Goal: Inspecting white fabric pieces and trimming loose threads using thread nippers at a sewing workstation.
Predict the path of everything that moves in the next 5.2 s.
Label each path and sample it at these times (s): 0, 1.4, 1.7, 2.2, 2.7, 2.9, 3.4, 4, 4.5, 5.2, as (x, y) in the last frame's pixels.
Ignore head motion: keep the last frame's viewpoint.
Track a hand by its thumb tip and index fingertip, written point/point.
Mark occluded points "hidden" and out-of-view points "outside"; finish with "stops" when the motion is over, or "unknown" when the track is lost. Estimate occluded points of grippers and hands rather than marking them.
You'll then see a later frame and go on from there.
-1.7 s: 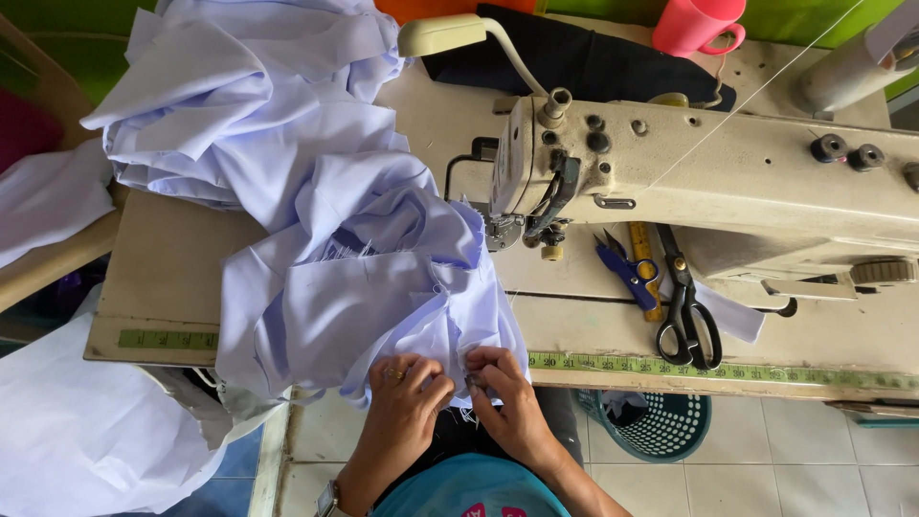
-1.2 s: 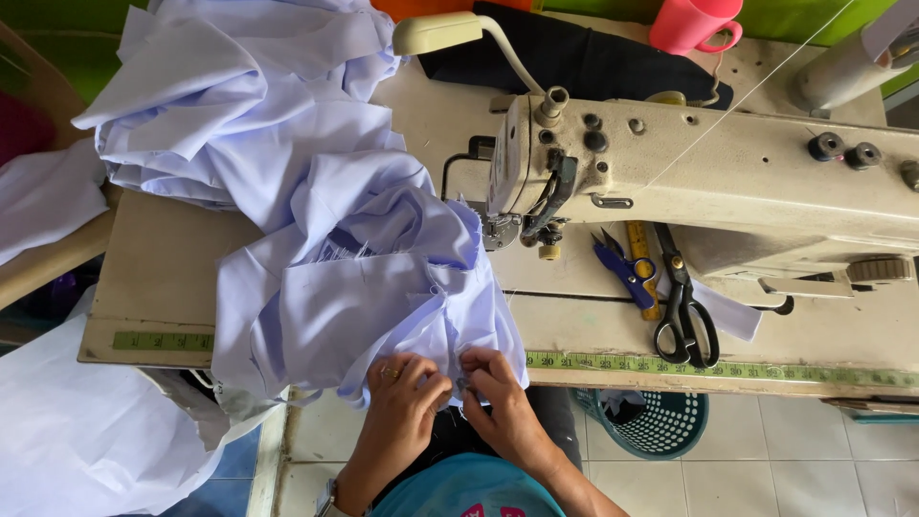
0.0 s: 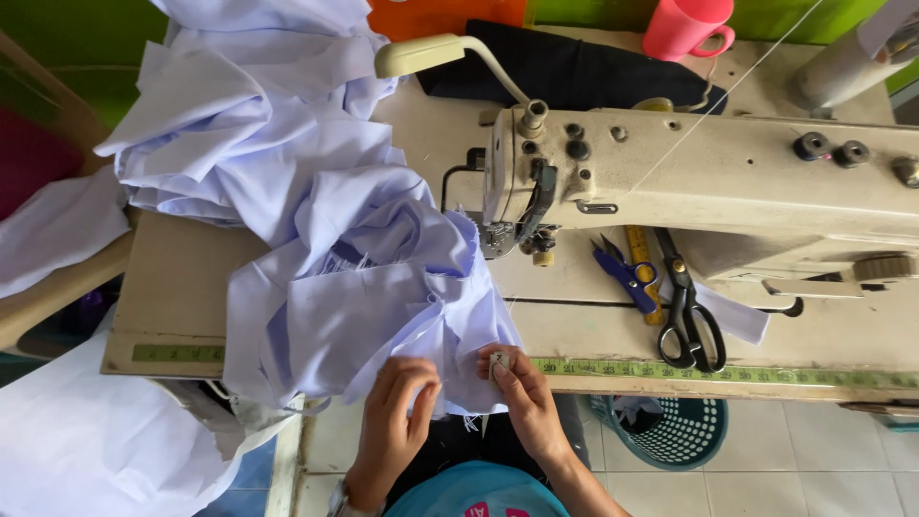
white fabric garment: (376, 299) (372, 287) (373, 287) (373, 287) (372, 286) (374, 285) (373, 283) (369, 283) (363, 287) (355, 287)
small metal razor blade: (498, 363) (438, 306) (441, 306) (440, 305) (437, 308) (434, 308) (437, 305) (500, 306) (456, 343) (439, 298)
left hand: (440, 382)/(436, 379) (420, 303)/(420, 304) (420, 305)/(423, 305) (422, 304)/(423, 304) (410, 300)/(411, 300) (409, 299)/(411, 299) (408, 299)/(410, 296) (468, 366)/(467, 338) (415, 329)/(425, 318) (422, 310)/(422, 304)
right hand: (497, 364)/(489, 376) (437, 312)/(436, 308) (438, 311)/(437, 306) (438, 309)/(438, 306) (439, 308)/(438, 308) (436, 309)/(436, 307) (438, 306)/(438, 305) (500, 310)/(494, 330) (460, 347)/(458, 346) (443, 310)/(440, 310)

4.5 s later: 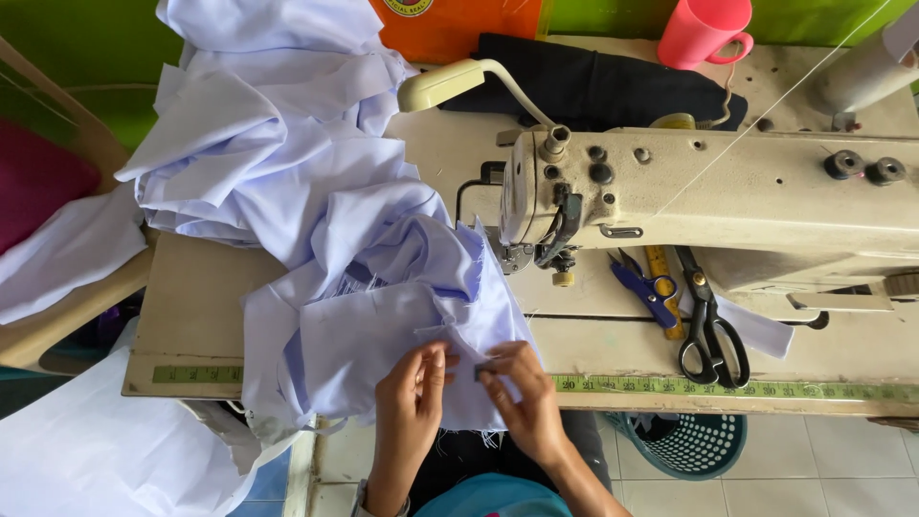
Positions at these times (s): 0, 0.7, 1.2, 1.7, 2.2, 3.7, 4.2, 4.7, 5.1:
small metal razor blade: (482, 372) (465, 328) (465, 329) (462, 333) (463, 334) (466, 337) (470, 338) (460, 348) (457, 334)
left hand: (441, 359)/(450, 346) (447, 337)/(446, 331) (446, 341)/(450, 343) (443, 341)/(448, 343) (445, 344)/(451, 344) (447, 346)/(456, 346) (448, 349)/(452, 345) (438, 342)/(440, 336) (444, 338)/(444, 335)
right hand: (487, 377)/(484, 374) (470, 341)/(467, 340) (467, 337)/(468, 341) (464, 343)/(464, 342) (465, 343)/(466, 342) (470, 345)/(469, 345) (475, 343)/(472, 343) (464, 352)/(465, 347) (462, 340)/(463, 335)

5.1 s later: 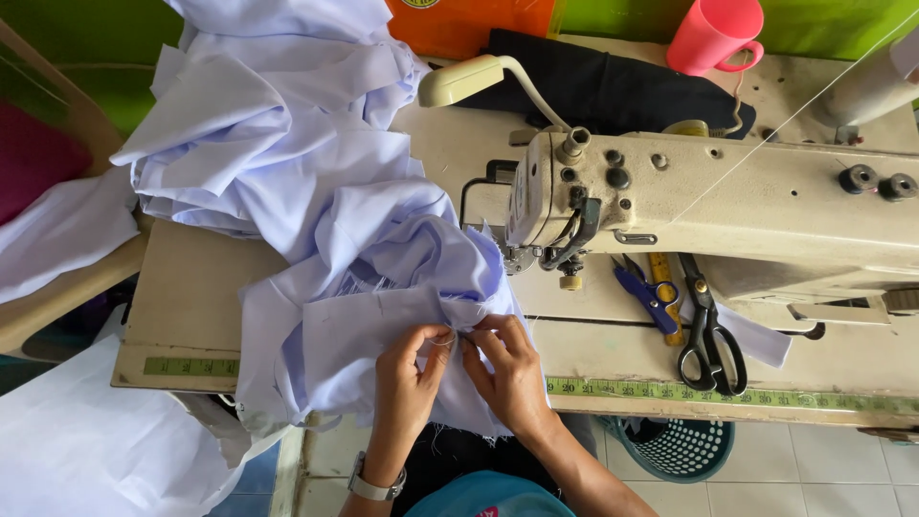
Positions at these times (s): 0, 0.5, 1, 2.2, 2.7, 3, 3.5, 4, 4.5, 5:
small metal razor blade: (462, 336) (459, 334) (471, 327) (455, 333) (451, 334) (449, 334) (450, 337) stops
left hand: (448, 339)/(449, 337) (446, 340)/(445, 333) (437, 316)/(440, 316) (426, 334)/(434, 329) (425, 336)/(428, 333) (424, 339)/(427, 336) (420, 340)/(424, 336) (420, 343)/(424, 337) (417, 336)/(421, 337) (423, 345)/(425, 342)
right hand: (467, 342)/(468, 337) (460, 338)/(466, 345) (483, 331)/(481, 339) (455, 337)/(460, 351) (453, 338)/(456, 347) (450, 340)/(453, 344) (449, 341)/(450, 347) stops

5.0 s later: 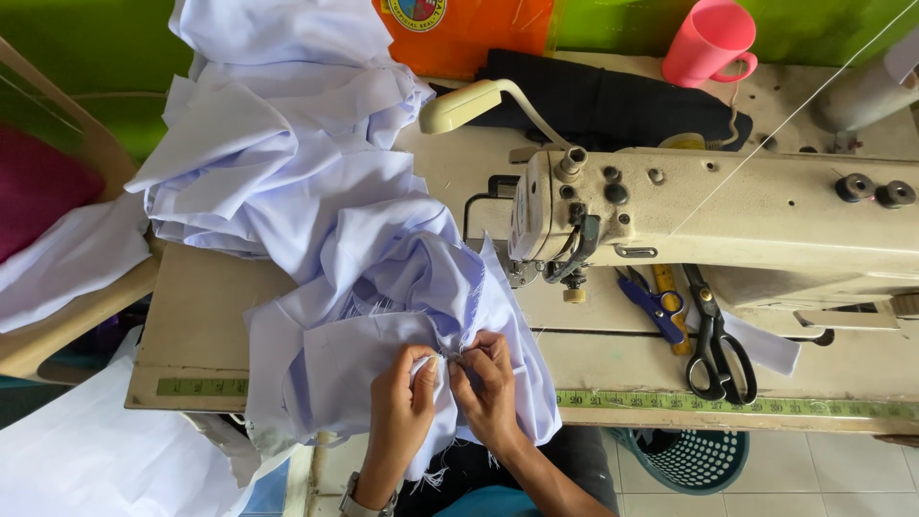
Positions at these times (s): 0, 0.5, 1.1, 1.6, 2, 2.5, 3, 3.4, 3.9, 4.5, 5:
white fabric garment: (399, 327) (400, 335) (399, 336) (397, 334) (397, 333) (398, 333) (403, 335) (409, 331) (407, 334) (416, 359) (440, 358)
small metal razor blade: (454, 358) (469, 360) (456, 365) (446, 361) (443, 362) (438, 364) (447, 366) (444, 359) (441, 360) (518, 484) (571, 413)
left hand: (432, 362)/(433, 359) (404, 363)/(409, 364) (435, 360)/(431, 365) (431, 364)/(424, 373) (428, 367)/(420, 378) (423, 366)/(412, 381) (414, 356)/(407, 367) (413, 348)/(412, 343) (420, 358)/(421, 357) (391, 434)/(389, 393) (452, 375)/(449, 358)
right hand: (454, 362)/(457, 368) (471, 362)/(468, 371) (462, 375)/(453, 383) (447, 368)/(450, 379) (446, 369)/(447, 379) (437, 374)/(440, 378) (445, 370)/(446, 376) (442, 369)/(441, 373) (440, 368)/(442, 374) (517, 491)/(509, 492) (692, 452)/(685, 458)

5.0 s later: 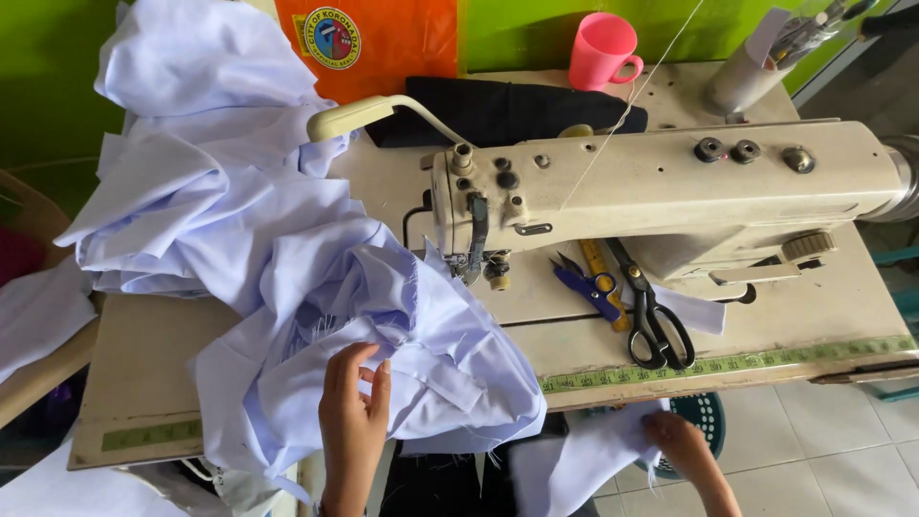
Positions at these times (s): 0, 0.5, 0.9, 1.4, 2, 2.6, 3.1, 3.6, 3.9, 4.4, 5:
white fabric garment: (365, 349) (369, 347) (364, 356) (351, 369) (379, 383) (377, 421) (392, 361) (395, 367) (395, 367) (388, 371) (394, 359)
small metal razor blade: (496, 384) (535, 333) (559, 301) (528, 269) (528, 269) (528, 269) hidden hidden hidden hidden hidden
small white fabric scrap: (589, 452) (637, 426) stops
left hand: (382, 366)/(378, 350) (391, 389)/(390, 369) (345, 384)/(321, 359) (308, 422)/(311, 414) (415, 340)/(423, 314) (200, 326)/(222, 317) (300, 412)/(315, 397) (324, 402)/(350, 397) (297, 413)/(324, 408) (396, 431)/(378, 418) (386, 415)/(386, 416)
right hand: (649, 423)/(645, 430) (645, 434)/(639, 436) (563, 311)/(560, 302) (442, 467)/(428, 427) (538, 505)/(504, 492) (544, 450)/(515, 406) (545, 435)/(519, 433) (483, 335)/(471, 325) (515, 310)/(508, 291) (434, 419)/(416, 409) (453, 431)/(431, 414)

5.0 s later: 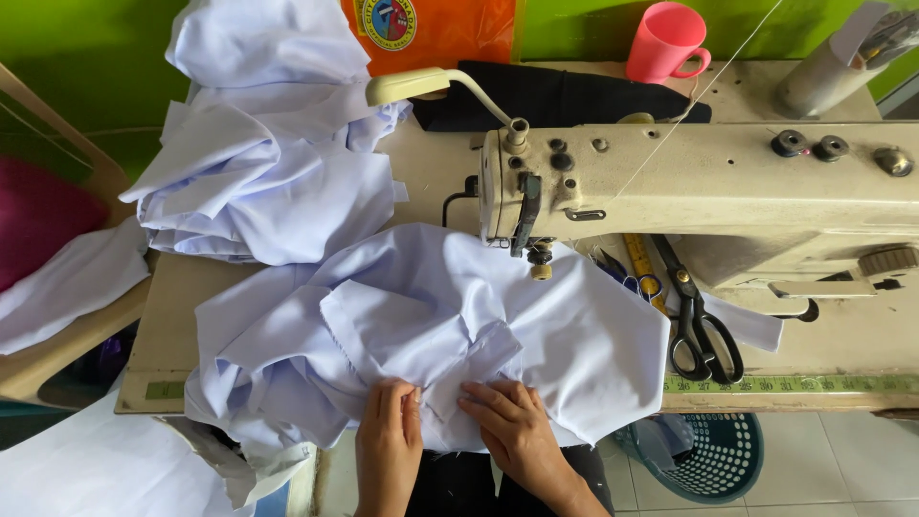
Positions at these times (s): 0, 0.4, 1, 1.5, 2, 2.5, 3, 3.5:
white fabric garment: (428, 339) (430, 341) (430, 337) (435, 337) (437, 337) (440, 333) (439, 339) (448, 336)
left hand: (416, 394)/(415, 396) (416, 374)/(420, 373) (408, 369)/(407, 369) (445, 384)/(447, 382) (437, 337)/(435, 334) (485, 374)/(480, 381) (505, 330)/(498, 336) (441, 355)/(441, 341)
right hand: (482, 419)/(461, 399) (481, 418)/(460, 400) (483, 420)/(460, 400) (487, 418)/(465, 398) (488, 418)/(468, 398) (489, 415)/(470, 396) (491, 417)/(473, 401) (514, 390)/(504, 362)

